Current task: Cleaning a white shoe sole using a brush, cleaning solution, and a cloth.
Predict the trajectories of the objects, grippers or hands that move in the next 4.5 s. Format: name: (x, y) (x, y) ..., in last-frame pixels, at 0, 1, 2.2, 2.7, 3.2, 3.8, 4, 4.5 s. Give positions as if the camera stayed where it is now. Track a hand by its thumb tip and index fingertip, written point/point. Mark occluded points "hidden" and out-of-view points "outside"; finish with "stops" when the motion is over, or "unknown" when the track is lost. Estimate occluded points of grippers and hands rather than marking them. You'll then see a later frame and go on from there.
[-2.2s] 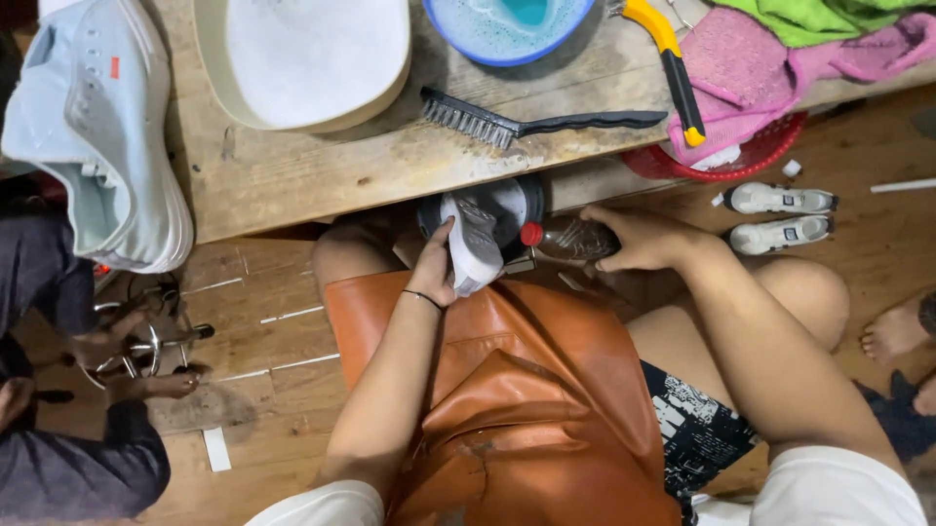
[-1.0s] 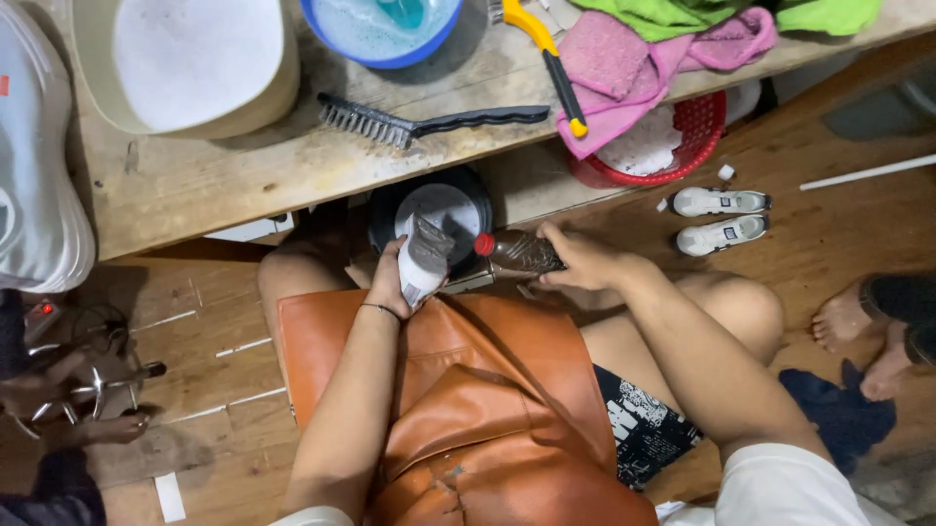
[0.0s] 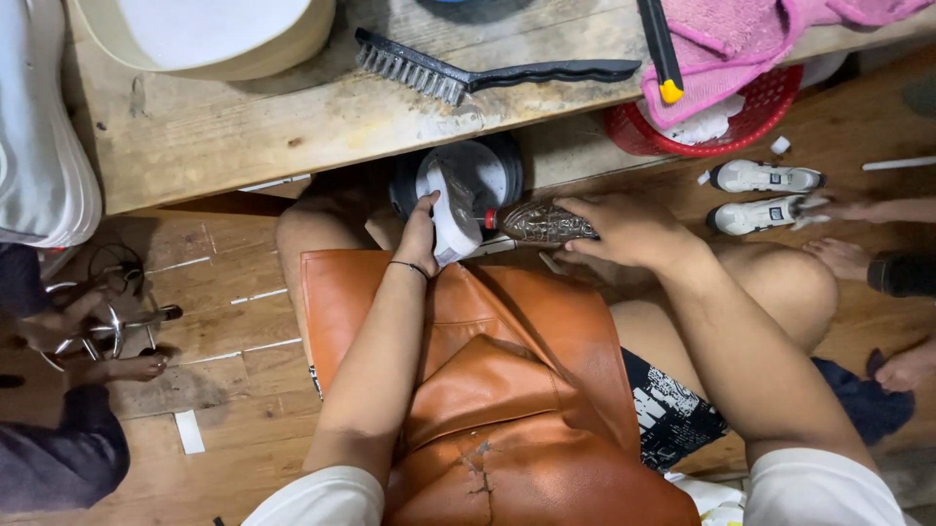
red-capped bottle of brown liquid: (544, 224) (560, 235) (556, 241) (555, 237) (555, 241) (559, 240) (560, 239) (564, 233)
right hand: (569, 243)/(562, 205) (585, 252)/(574, 216) (583, 260)/(571, 225) (584, 257)/(571, 223) (584, 258)/(572, 226) (586, 258)/(575, 224) (587, 258)/(576, 224) (594, 257)/(584, 225)

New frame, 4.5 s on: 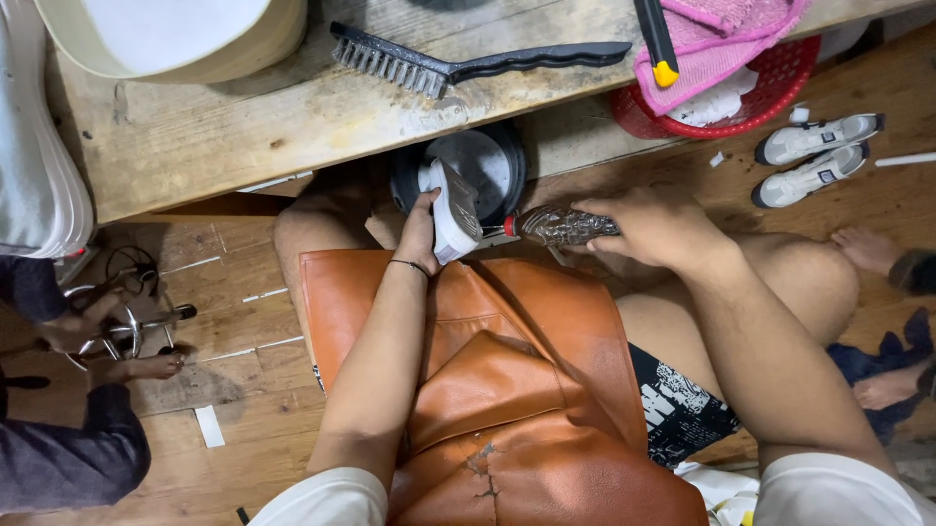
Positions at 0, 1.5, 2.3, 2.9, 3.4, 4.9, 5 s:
right hand: (595, 249)/(585, 216) (587, 248)/(578, 221) (585, 240)/(579, 210) (589, 232)/(578, 196) (594, 235)/(587, 195) (611, 240)/(600, 207) (612, 238)/(603, 205)

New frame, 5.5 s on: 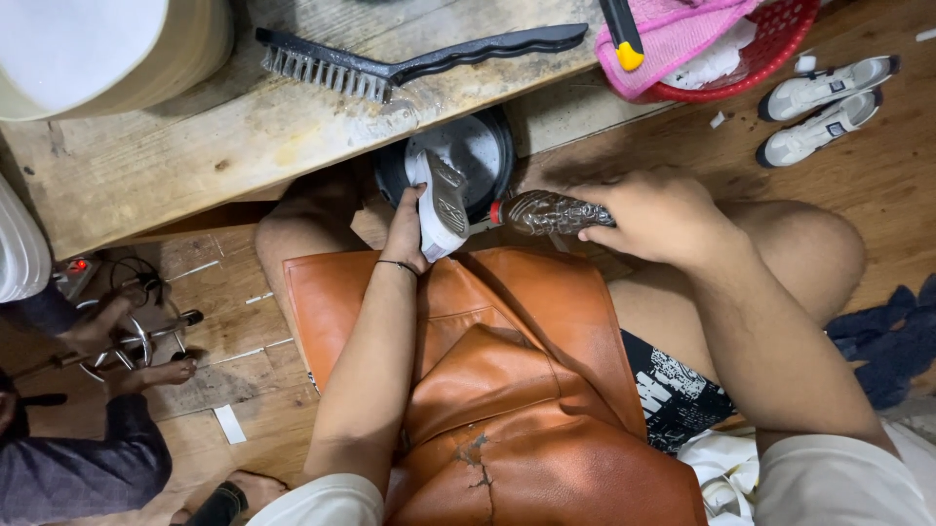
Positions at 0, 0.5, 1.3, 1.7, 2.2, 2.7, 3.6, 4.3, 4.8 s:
red-capped bottle of brown liquid: (554, 213) (548, 223) (551, 228) (554, 227) (551, 232) (552, 220) (560, 216) (583, 191) (848, 204)
right hand: (585, 239)/(576, 201) (582, 240)/(571, 209) (586, 246)/(577, 218) (587, 246)/(576, 214) (584, 249)/(571, 219) (581, 239)/(575, 213) (592, 235)/(585, 205) (602, 226)/(594, 163) (705, 279)/(746, 128)

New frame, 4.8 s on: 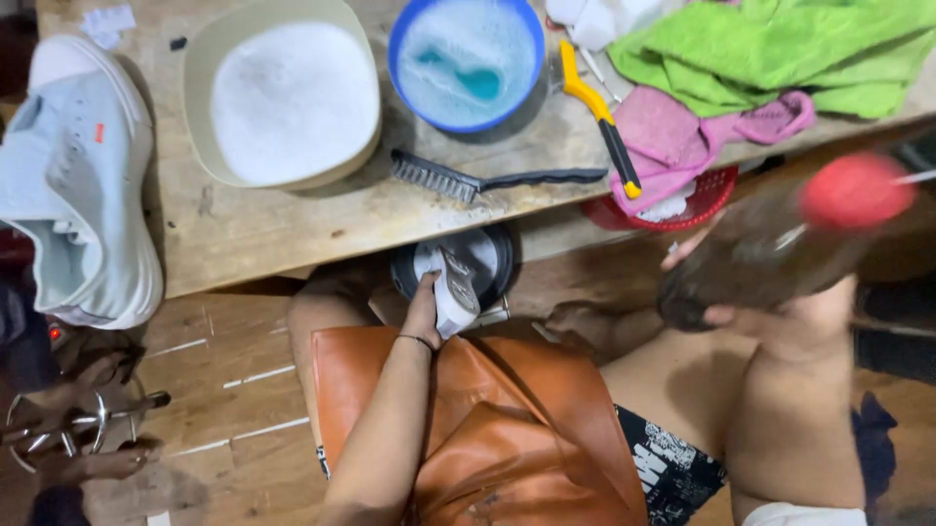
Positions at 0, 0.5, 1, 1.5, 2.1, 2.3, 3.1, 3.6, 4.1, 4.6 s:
white-soled sneaker: (455, 292) (457, 289) (454, 289) (456, 288) (456, 303) (463, 313) (454, 301) (471, 318) (468, 317) (469, 309)
red-capped bottle of brown liquid: (775, 248) outside outside outside outside outside hidden hidden hidden hidden
green cloth: (753, 58) (753, 58) (753, 58) (787, 6) outside (826, 256) (459, 351) (561, 300) (463, 312) (475, 305)
left hand: (440, 272)/(461, 270) (443, 267)/(469, 264) (438, 266)/(463, 265) (437, 267)/(464, 273) (434, 285)/(464, 278) (438, 302)/(469, 287) (437, 316)/(471, 309) (446, 319)/(481, 311) (449, 316)/(487, 306) (454, 324)/(479, 308)
right hand: (701, 322)/(714, 229) outside outside (723, 61)/(742, 5) unknown

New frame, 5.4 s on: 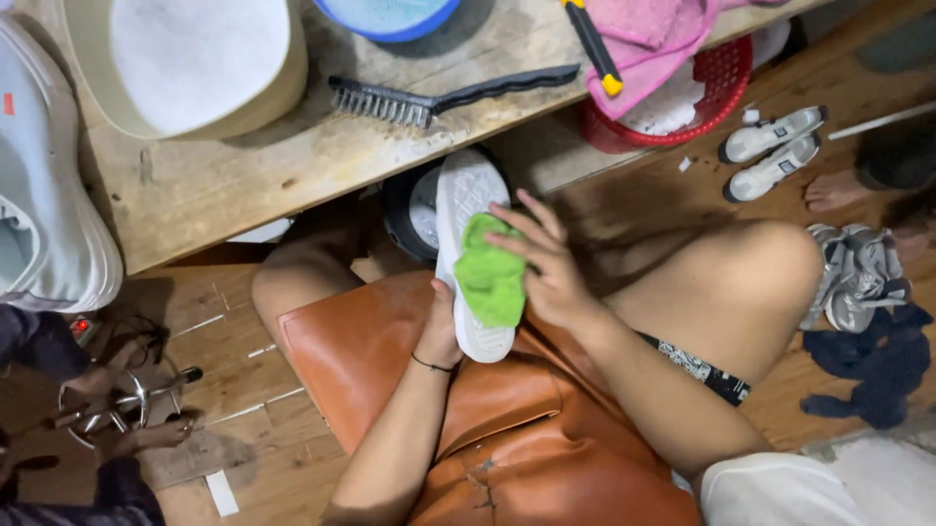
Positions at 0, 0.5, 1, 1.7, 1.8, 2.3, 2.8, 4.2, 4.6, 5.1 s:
white-soled sneaker: (472, 256) (441, 252) (451, 253) (446, 254) (438, 257) (457, 258) (458, 256) (461, 259) (473, 259) (481, 264)
green cloth: (491, 270) (472, 286) (561, 266) (470, 287) (478, 311) (527, 303) (502, 316) (527, 285) (497, 262) (534, 340)
left hand: (435, 272)/(486, 252) (393, 265)/(470, 243) (409, 256)/(469, 238) (421, 256)/(463, 246) (414, 255)/(459, 248) (419, 256)/(459, 238) (504, 320)/(490, 255) (429, 280)/(469, 245) (442, 272)/(491, 255) (456, 283)/(503, 272)
right hand: (517, 255)/(492, 234) (453, 347)/(452, 303) (557, 246)/(537, 233) (475, 305)/(455, 278) (479, 328)/(459, 304) (546, 312)/(521, 289) (500, 326)/(486, 309) (529, 291)/(513, 283) (496, 286)/(482, 243) (540, 333)/(512, 341)

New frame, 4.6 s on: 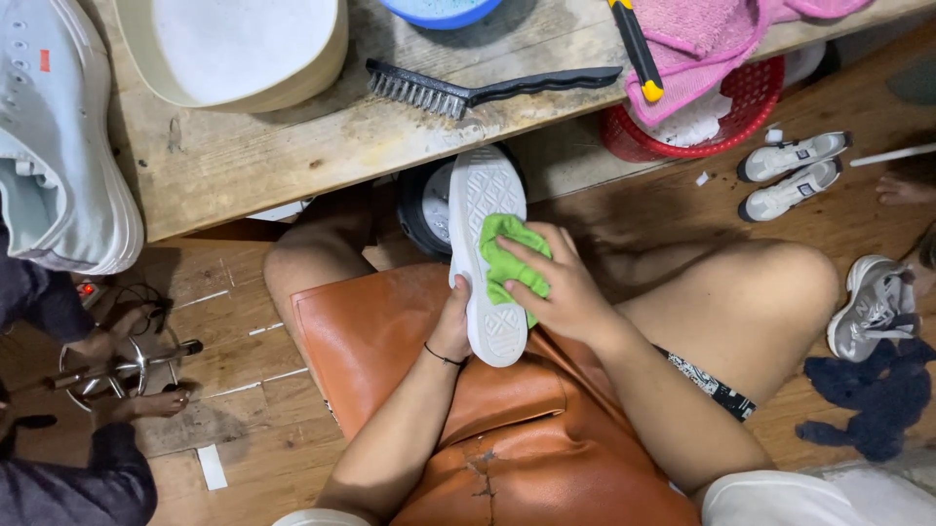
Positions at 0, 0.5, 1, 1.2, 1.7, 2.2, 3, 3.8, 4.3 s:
white-soled sneaker: (488, 254) (496, 260) (505, 278) (495, 280) (501, 300) (481, 332) (458, 395) (434, 433) (482, 407)
green cloth: (512, 260) (545, 340) outside outside stops
left hand: (457, 265)/(506, 252) (470, 277)/(517, 270) (471, 301)/(529, 285) (462, 299)/(520, 282) (460, 332)/(526, 314) (432, 385)/(515, 333) (408, 471)/(498, 383) (387, 501)/(482, 396) (432, 475)/(520, 377)
right hand: (510, 283)/(501, 239) (554, 334)/(525, 339) (878, 82)/outside outside (587, 301)/(607, 313) (590, 315)/(598, 302) (647, 319)/(634, 319) (615, 298)/(603, 295) (650, 297)/(649, 287)

